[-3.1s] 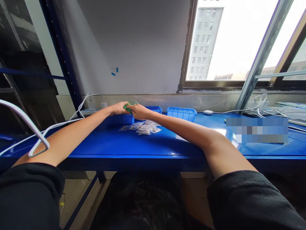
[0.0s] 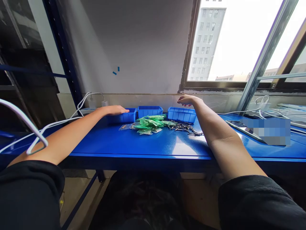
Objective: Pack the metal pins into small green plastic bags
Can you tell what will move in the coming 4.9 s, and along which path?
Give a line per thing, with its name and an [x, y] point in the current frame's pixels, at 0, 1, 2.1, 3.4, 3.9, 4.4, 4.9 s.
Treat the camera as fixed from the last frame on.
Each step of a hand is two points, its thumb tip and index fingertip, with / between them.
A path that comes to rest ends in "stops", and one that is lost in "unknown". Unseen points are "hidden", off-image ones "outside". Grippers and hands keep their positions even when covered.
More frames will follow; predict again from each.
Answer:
small bunch of green plastic bags: hidden [123, 107] [137, 126] [122, 131] stops
right hand: [176, 104]/[177, 104] [176, 105]/[176, 105] [174, 105]/[175, 104] [169, 115]/[166, 110] [167, 117]/[162, 108] [168, 117]/[161, 108] [171, 116]/[160, 109]

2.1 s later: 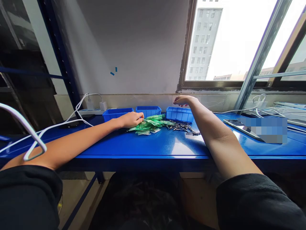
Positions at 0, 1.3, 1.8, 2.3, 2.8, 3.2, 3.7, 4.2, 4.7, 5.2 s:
small bunch of green plastic bags: [135, 127] [121, 132] stops
left hand: [143, 120]/[142, 122] [135, 113]/[134, 110] [136, 114]/[136, 109] [138, 115]/[139, 109] [136, 113]/[138, 112] [136, 115]/[137, 113] [138, 117]/[137, 112] [138, 117]/[138, 112] [137, 116]/[138, 114] [138, 117]/[138, 115]
right hand: [173, 105]/[174, 104] [167, 116]/[165, 111] [165, 117]/[161, 108] [167, 117]/[159, 108] [169, 116]/[159, 110] [167, 118]/[159, 112] [160, 119]/[157, 112] stops

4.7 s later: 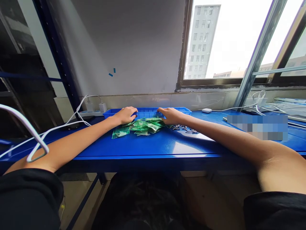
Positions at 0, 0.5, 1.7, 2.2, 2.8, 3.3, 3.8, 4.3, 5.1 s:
single small green plastic bag: hidden hidden [149, 111] [150, 115] [148, 116] [147, 115] [148, 115] [149, 117] [147, 120]
left hand: [136, 116]/[137, 115] [137, 118]/[137, 116] [151, 121]/[150, 121] [150, 119]/[146, 125] [145, 123]/[144, 124] [142, 123]/[142, 123] [142, 118]/[143, 123] [144, 123]/[147, 125] [146, 122]/[147, 122]
right hand: [160, 119]/[157, 112] [159, 118]/[157, 113] [153, 111]/[154, 113] [149, 127]/[149, 127] [149, 127]/[146, 126] [148, 128]/[145, 126] [144, 118]/[145, 128] [145, 123]/[156, 127] [149, 123]/[154, 128]

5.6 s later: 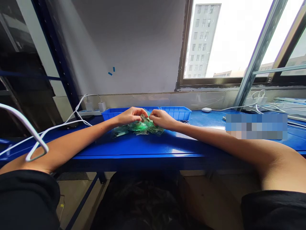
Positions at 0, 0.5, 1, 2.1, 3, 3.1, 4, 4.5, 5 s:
left hand: [141, 121]/[147, 119] [143, 124]/[145, 123] [144, 124]/[144, 125] [145, 124]/[147, 124] stops
right hand: [151, 118]/[153, 121] [148, 125]/[149, 124] [147, 127]/[148, 128] stops

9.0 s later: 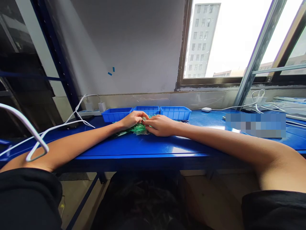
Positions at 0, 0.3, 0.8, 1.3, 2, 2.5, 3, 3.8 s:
left hand: [140, 122]/[148, 121] [143, 122]/[148, 121] [145, 123]/[149, 121] [144, 123]/[147, 120] [145, 122]/[147, 120] [149, 120]/[146, 121] [147, 122]/[147, 120] [143, 120]/[148, 121]

